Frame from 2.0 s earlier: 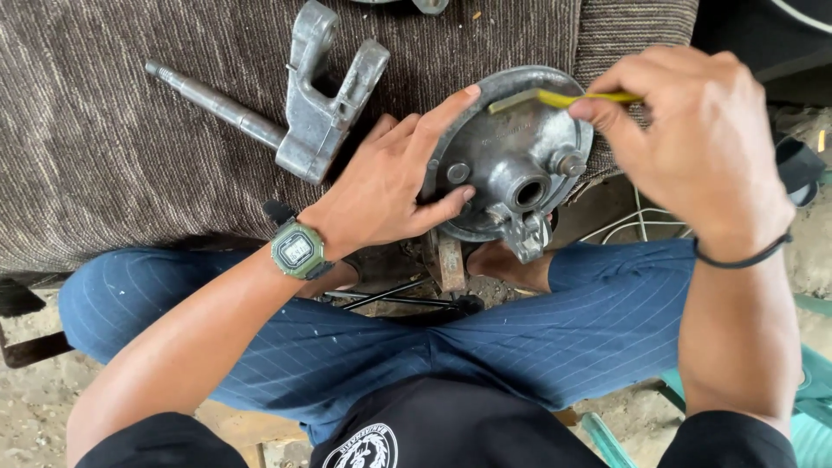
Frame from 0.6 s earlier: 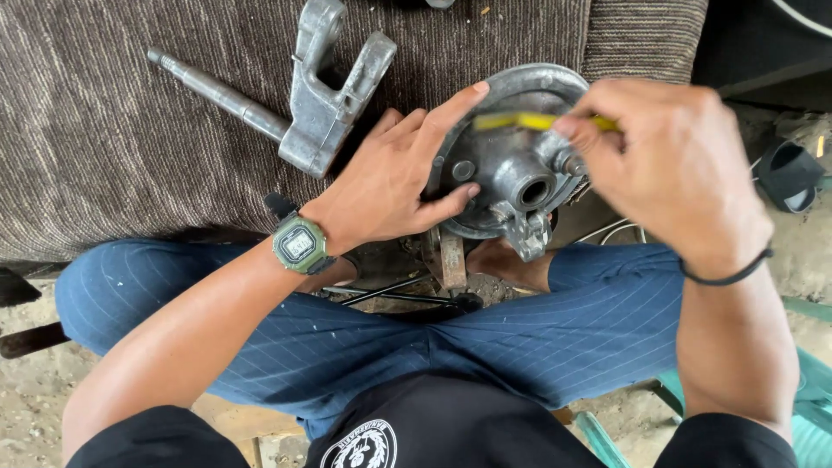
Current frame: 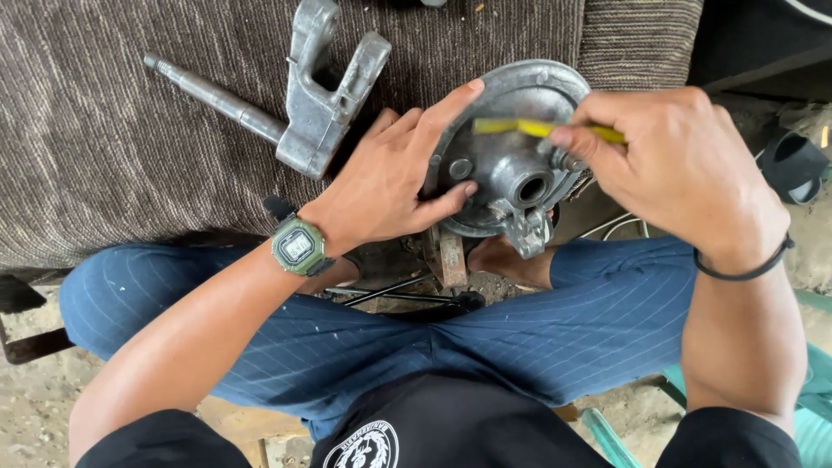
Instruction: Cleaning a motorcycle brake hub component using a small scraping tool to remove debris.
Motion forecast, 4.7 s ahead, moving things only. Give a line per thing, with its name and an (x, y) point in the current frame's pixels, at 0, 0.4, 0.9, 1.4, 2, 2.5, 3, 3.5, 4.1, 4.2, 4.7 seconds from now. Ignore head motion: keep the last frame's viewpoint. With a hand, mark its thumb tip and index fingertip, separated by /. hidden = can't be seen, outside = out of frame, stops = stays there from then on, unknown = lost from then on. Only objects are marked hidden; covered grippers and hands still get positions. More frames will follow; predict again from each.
small yellow wire brush: (569, 133) (549, 146) (536, 140) (539, 158) (565, 125) (533, 140) (540, 148) (554, 142) (568, 139) stops
right hand: (554, 135)/(592, 147) (533, 146)/(568, 155) (537, 144)/(507, 107) (525, 168)/(511, 134) (551, 127)/(542, 101) (531, 146)/(496, 111) (511, 153)/(505, 128) (524, 141)/(531, 132) (525, 145)/(534, 131) (520, 139)/(531, 125) (523, 147)/(530, 131)

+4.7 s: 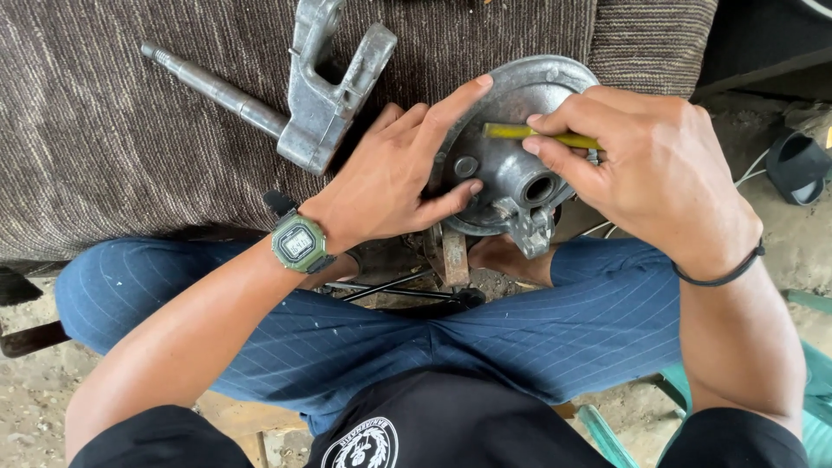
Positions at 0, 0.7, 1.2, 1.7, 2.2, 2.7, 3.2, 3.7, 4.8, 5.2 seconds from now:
round metal brake backing plate: (515, 146) (515, 146) (514, 145) (515, 147) (522, 151) (525, 161) (523, 159) stops
small yellow wire brush: (575, 139) (571, 137) (579, 136) (592, 124) (623, 119) (632, 123) (617, 137) (626, 128) (624, 129) (642, 116)
left hand: (480, 185)/(476, 87) (480, 184)/(476, 84) (480, 184)/(476, 86) (480, 185)/(474, 83) (485, 182)/(486, 67) (485, 189)/(491, 70) (486, 187)/(495, 62) (484, 184)/(489, 65) stops
right hand: (530, 146)/(538, 129) (526, 142)/(534, 125) (533, 138)/(540, 123) (542, 120)/(558, 117) (557, 116)/(566, 99) (568, 118)/(573, 121) (554, 142)/(554, 141) (565, 130)/(566, 121) (562, 130)/(565, 120) (574, 114)/(579, 108)

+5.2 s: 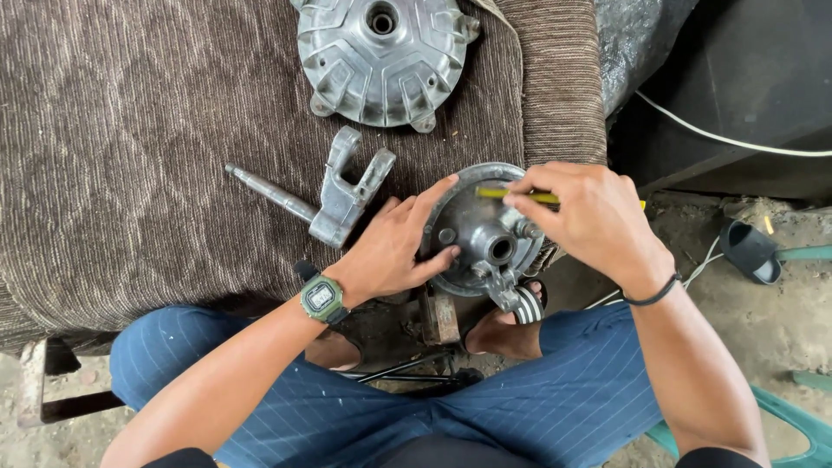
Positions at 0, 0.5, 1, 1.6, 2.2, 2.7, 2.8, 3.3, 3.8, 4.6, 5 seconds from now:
round metal brake backing plate: (482, 229) (482, 229) (483, 230) (482, 232) (473, 282) (455, 441) (450, 458) (444, 434) (438, 423) (446, 406) (448, 414)
small yellow wire brush: (558, 199) (545, 213) (563, 193) (570, 203) (550, 263) (537, 450) (525, 453) (519, 463) outside outside outside
left hand: (457, 251)/(452, 172) (457, 251)/(453, 171) (458, 250)/(453, 171) (465, 246)/(450, 189) (464, 293)/(453, 251) (395, 407)/(425, 397) (382, 422)/(417, 414) (375, 409)/(395, 411) (396, 406)/(403, 422) (373, 394)/(381, 408) (378, 399)/(387, 412)
right hand: (514, 200)/(517, 197) (503, 221)/(505, 215) (522, 195)/(529, 189) (525, 201)/(536, 195) (508, 252)/(535, 259) (489, 437)/(519, 440) (479, 439)/(505, 449) (482, 443)/(504, 463) (475, 453)/(490, 461) outside outside

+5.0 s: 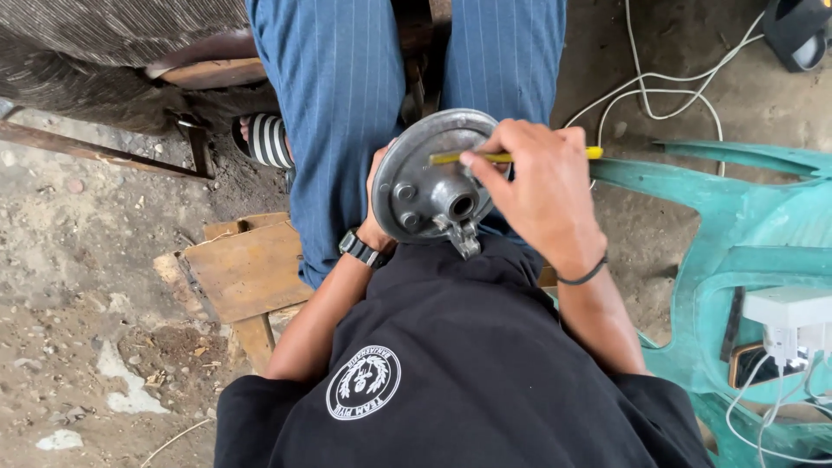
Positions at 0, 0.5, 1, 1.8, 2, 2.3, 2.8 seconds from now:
small yellow wire brush: (515, 156) (523, 153) (521, 151) (531, 133) (509, 149) (530, 139) (511, 149)
left hand: (366, 162)/(377, 177) (362, 159)/(374, 174) (363, 159)/(377, 174) (357, 159)/(375, 174) (361, 159)/(379, 174) (392, 137)/(412, 155) (401, 135)/(422, 153)
right hand: (464, 164)/(484, 162) (479, 149)/(496, 147) (477, 155)/(489, 154) (474, 141)/(498, 137) (454, 160)/(476, 154) (471, 143)/(496, 141) (454, 155)/(479, 152)

